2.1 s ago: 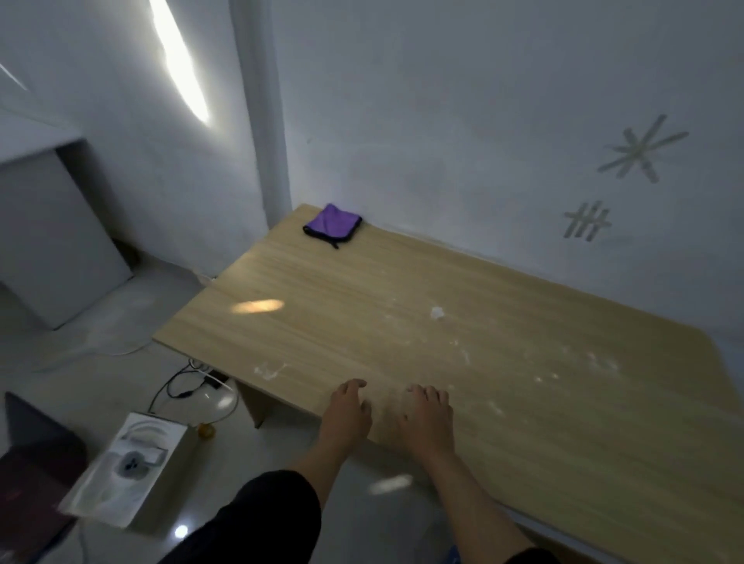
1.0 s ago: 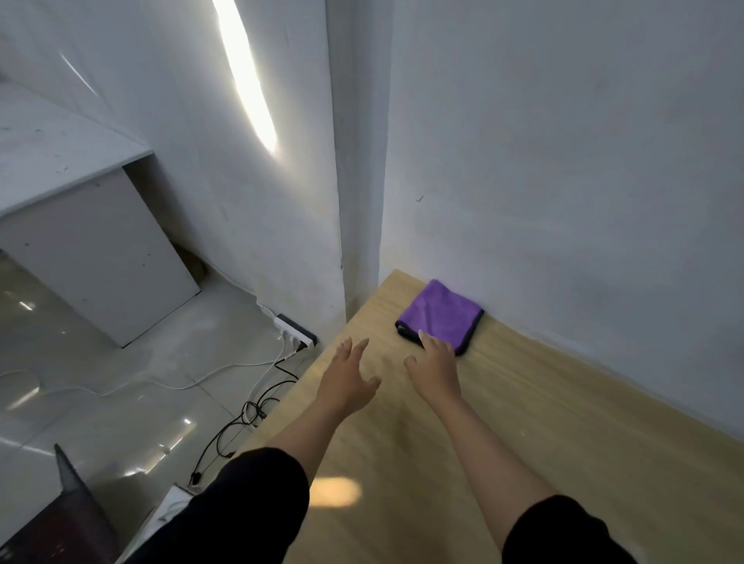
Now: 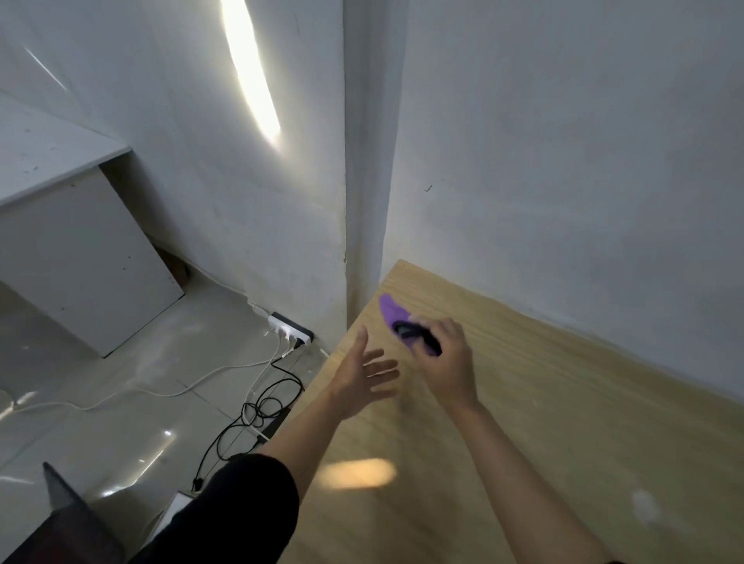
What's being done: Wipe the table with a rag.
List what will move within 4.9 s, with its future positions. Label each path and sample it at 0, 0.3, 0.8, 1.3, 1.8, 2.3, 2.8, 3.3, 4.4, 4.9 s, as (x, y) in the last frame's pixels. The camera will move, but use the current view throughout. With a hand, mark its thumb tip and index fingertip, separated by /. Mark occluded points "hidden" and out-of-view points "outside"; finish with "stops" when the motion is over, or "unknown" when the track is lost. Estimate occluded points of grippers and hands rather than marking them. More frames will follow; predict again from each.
purple rag with black trim: (406, 324) (378, 407) (339, 478) (346, 491) (364, 377) (383, 320) (473, 318) (522, 351) (282, 511) (290, 506)
left hand: (368, 327)/(390, 352) (372, 415)/(381, 412) (323, 460)/(297, 487) (263, 467)/(269, 459) (316, 398)/(313, 372) (359, 347)/(349, 327) (375, 342)/(366, 324) (344, 373)/(336, 350) (210, 503)/(243, 488) (175, 518)/(220, 508)
right hand: (417, 339)/(409, 319) (400, 407)/(406, 386) (369, 461)/(369, 450) (312, 516)/(319, 472) (340, 385)/(341, 356) (364, 320)/(360, 300) (451, 308)/(461, 293) (496, 338)/(506, 324) (238, 540)/(242, 494) (244, 534)/(255, 489)

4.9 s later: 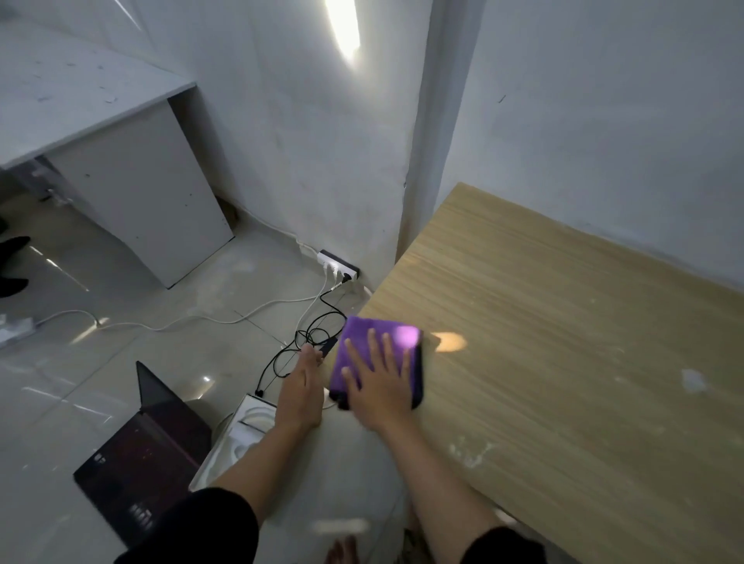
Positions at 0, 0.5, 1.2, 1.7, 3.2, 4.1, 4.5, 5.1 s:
purple rag with black trim: (379, 363) (565, 413) (604, 343) (567, 295) (649, 357) (630, 462) (628, 505) (581, 443)
left hand: (305, 343)/(327, 354) (382, 352)/(379, 339) (475, 326)/(458, 307) (528, 301)/(491, 278) (561, 348)/(524, 297) (475, 406)/(466, 386) (507, 409)/(501, 391) (557, 399)/(535, 382)
right hand: (348, 372)/(351, 347) (528, 400)/(545, 377) (572, 331)/(585, 314) (546, 290)/(547, 272) (623, 350)/(615, 333) (606, 453)/(596, 429) (595, 503)/(586, 468) (553, 450)/(541, 424)

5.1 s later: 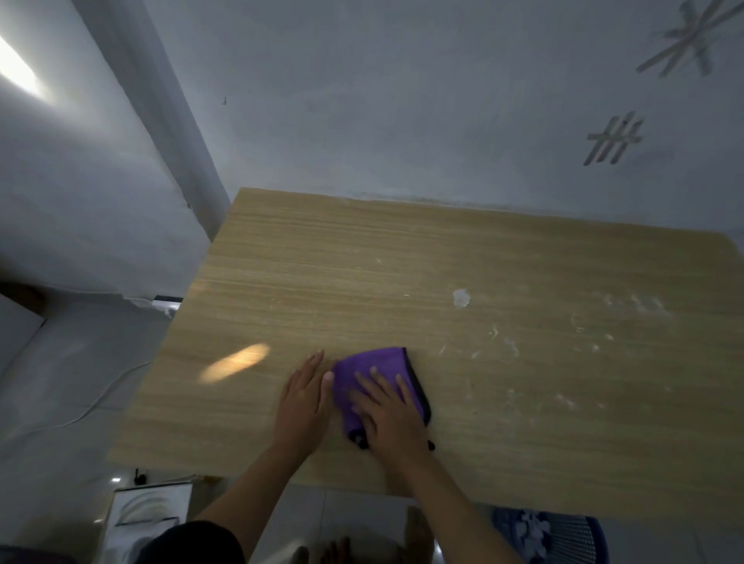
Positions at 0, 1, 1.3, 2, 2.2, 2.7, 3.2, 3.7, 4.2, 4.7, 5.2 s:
purple rag with black trim: (381, 392) (460, 290) (467, 288) (464, 236) (405, 226) (529, 245) (533, 242) (509, 286) (457, 334) (393, 369) (515, 392)
left hand: (332, 372)/(330, 358) (478, 296)/(456, 286) (505, 292)/(455, 293) (486, 234)/(453, 216) (426, 218)/(388, 214) (523, 229)/(513, 225) (437, 222)/(432, 222) (398, 268)/(394, 260) (405, 315)/(406, 307) (339, 352)/(347, 340) (310, 392)/(309, 372)
right hand: (359, 411)/(349, 391) (525, 328)/(512, 319) (541, 295)/(529, 294) (520, 270)/(518, 262) (517, 272)/(519, 259) (552, 247)/(554, 244) (518, 232)/(518, 244) (491, 289)/(501, 270) (436, 348)/(431, 323) (367, 364)/(371, 352) (485, 383)/(490, 371)

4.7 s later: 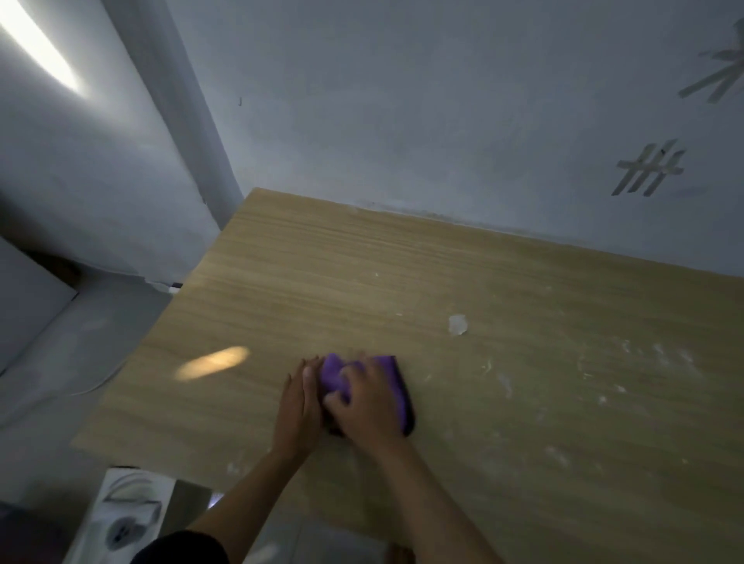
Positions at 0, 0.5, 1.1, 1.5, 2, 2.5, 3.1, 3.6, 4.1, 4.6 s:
purple rag with black trim: (366, 394) (498, 439) (483, 504) (405, 475) (498, 409) (586, 357) (563, 309) (487, 256) (541, 287) (621, 355)
left hand: (308, 370)/(323, 357) (267, 410)/(278, 386) (281, 423)/(313, 412) (343, 427)/(364, 427) (390, 384)/(398, 375) (419, 332)/(419, 325) (421, 297)/(418, 292) (432, 264)/(424, 254) (474, 266)/(463, 258) (482, 313)/(472, 298)
right hand: (339, 386)/(347, 372) (466, 423)/(475, 411) (445, 485)/(467, 454) (363, 491)/(368, 462) (468, 402)/(469, 387) (563, 339)/(558, 336) (544, 299)/(537, 298) (463, 261)/(466, 251) (524, 279)/(531, 277) (604, 337)/(606, 339)

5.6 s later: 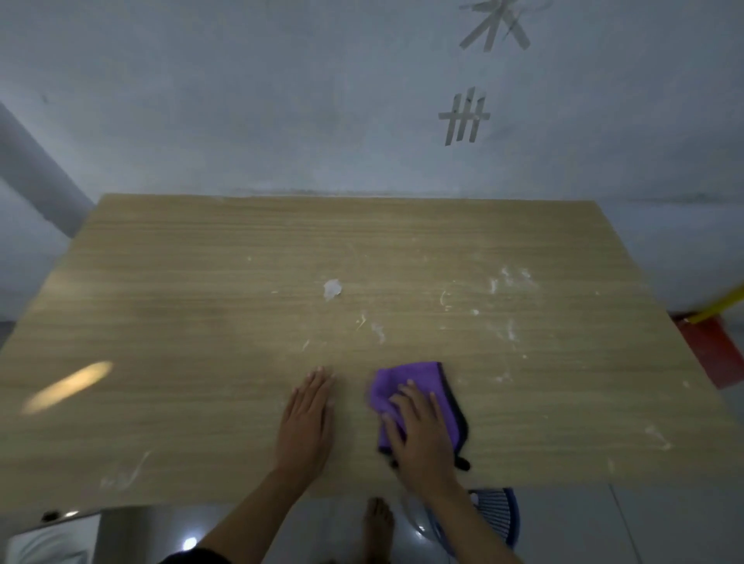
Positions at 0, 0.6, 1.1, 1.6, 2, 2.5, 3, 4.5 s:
purple rag with black trim: (418, 409) (368, 447) (319, 412) (397, 345) (399, 282) (401, 227) (482, 210) (484, 266)
left hand: (328, 402)/(332, 378) (322, 417)/(312, 408) (355, 415)/(314, 398) (417, 363)/(415, 336) (427, 291)/(416, 274) (424, 226)/(410, 211) (484, 221)/(487, 205) (473, 274)/(482, 256)
right hand: (390, 414)/(393, 401) (337, 451)/(336, 439) (415, 453)/(407, 434) (460, 405)/(447, 394) (542, 351)/(541, 341) (559, 316)/(556, 315) (542, 276)/(540, 272) (590, 361)/(588, 348)

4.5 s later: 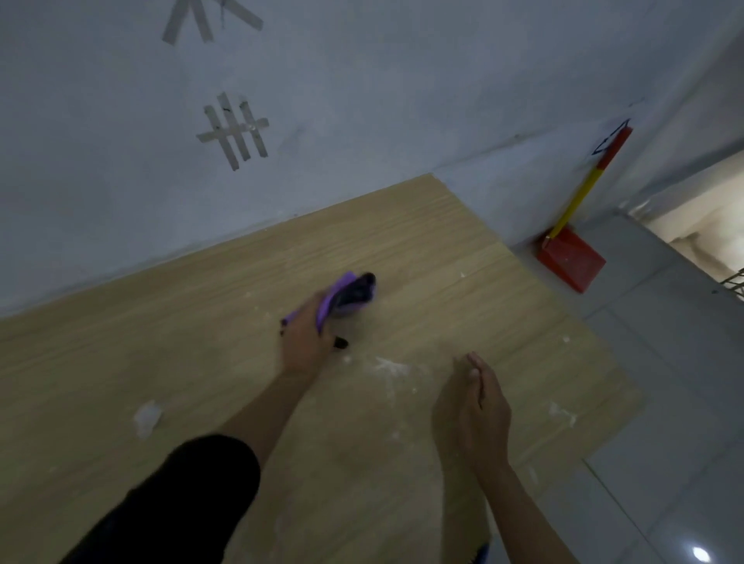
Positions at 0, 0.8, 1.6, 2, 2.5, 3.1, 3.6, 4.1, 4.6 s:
purple rag with black trim: (332, 303) (326, 373) (519, 550) outside (226, 551) (382, 561) outside outside outside
left hand: (323, 319)/(328, 291) (347, 383)/(331, 354) outside/(528, 534) outside/(551, 558) (262, 549)/(239, 515) outside/(294, 557) outside outside outside
right hand: (476, 373)/(470, 354) (516, 484)/(511, 447) (610, 539)/(588, 505) (616, 559)/(595, 524) (488, 543)/(476, 502) outside/(346, 523) (461, 558)/(469, 516) outside outside

